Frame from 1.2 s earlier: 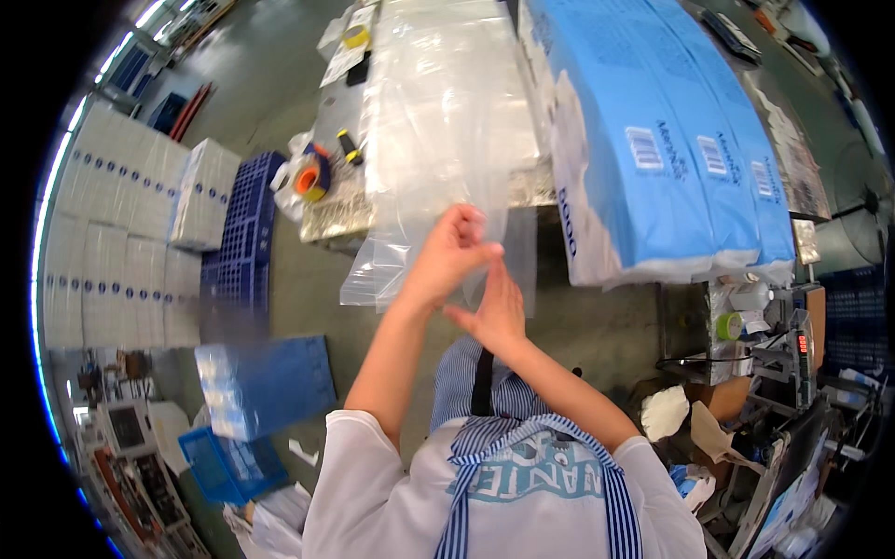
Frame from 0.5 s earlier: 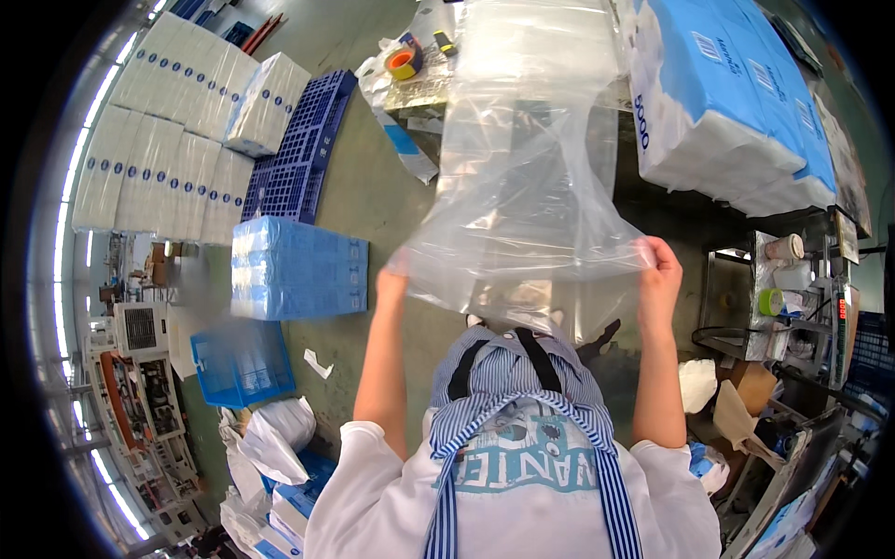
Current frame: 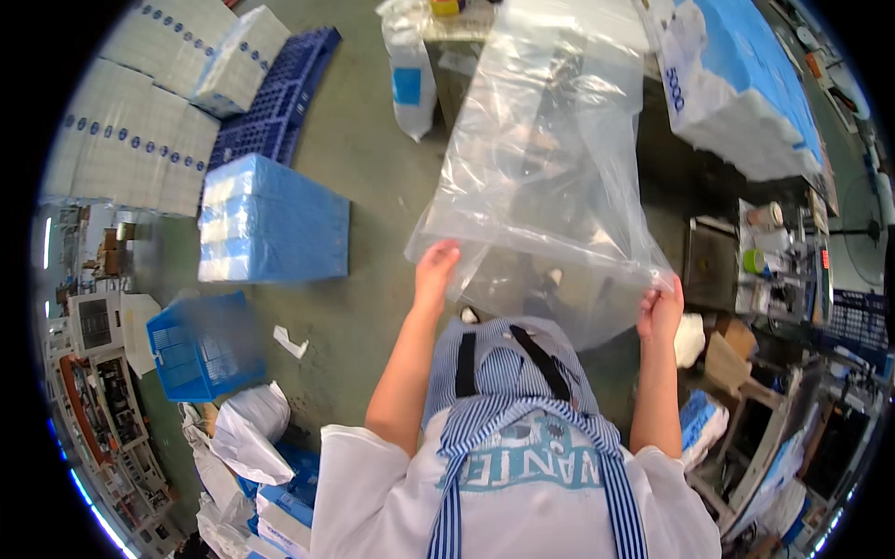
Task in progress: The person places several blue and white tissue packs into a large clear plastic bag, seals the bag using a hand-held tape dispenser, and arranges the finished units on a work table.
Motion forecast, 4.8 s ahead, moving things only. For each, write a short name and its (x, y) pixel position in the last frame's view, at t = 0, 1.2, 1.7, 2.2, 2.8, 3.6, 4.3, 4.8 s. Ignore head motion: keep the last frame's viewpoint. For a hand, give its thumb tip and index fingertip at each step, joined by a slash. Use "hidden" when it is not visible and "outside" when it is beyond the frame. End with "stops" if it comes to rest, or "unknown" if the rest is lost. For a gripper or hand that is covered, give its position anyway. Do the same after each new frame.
large clear plastic bag: (548, 175) (675, 189) (516, 337) (550, 139) (620, 375) (657, 312) (701, 204) (704, 182)
left hand: (444, 248)/(442, 242) outside (416, 325)/(408, 335) (437, 329)/(432, 330) (513, 245)/(520, 292) (562, 197)/(559, 210) (606, 118)/(618, 124) (622, 89)/(626, 96)
right hand: (664, 274)/(664, 271) (861, 202)/(857, 192) (620, 331)/(624, 336) (651, 352)/(653, 343) (709, 394)/(694, 406) (738, 350)/(735, 359) (761, 223)/(759, 231) (761, 164)/(757, 164)

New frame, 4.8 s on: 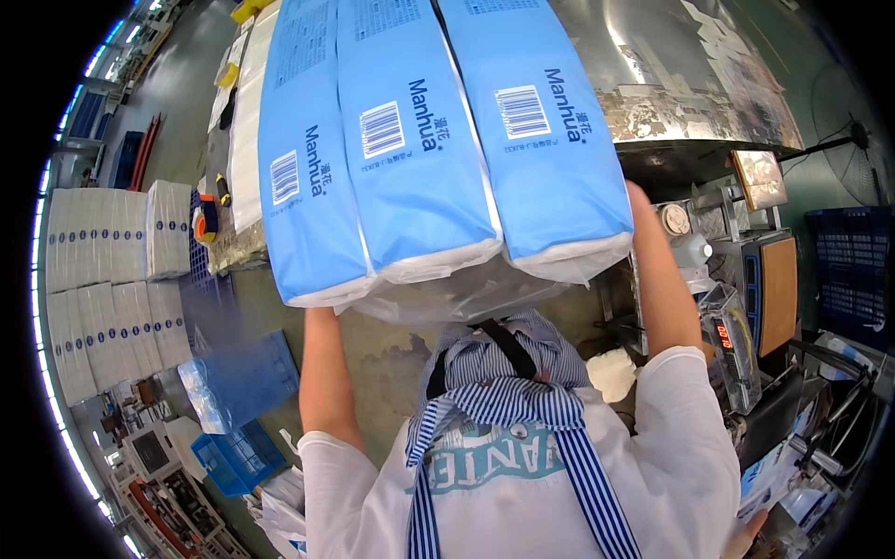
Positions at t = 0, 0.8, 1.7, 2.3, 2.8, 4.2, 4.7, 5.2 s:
large clear plastic bag: (461, 296) (475, 278) (456, 287) (461, 288) (461, 259) (451, 217) (450, 210) (447, 212)
left hand: (327, 243)/(339, 243) (341, 255)/(355, 247) (309, 285)/(310, 276) (297, 255)/(299, 239) (286, 226)/(298, 208) unknown
right hand: (608, 177)/(600, 183) (622, 179)/(609, 164) (633, 190)/(620, 179) (651, 206)/(644, 214) (632, 137)/(625, 152) (573, 106)/(563, 105) (564, 120)/(554, 118) (592, 94)/(580, 80)

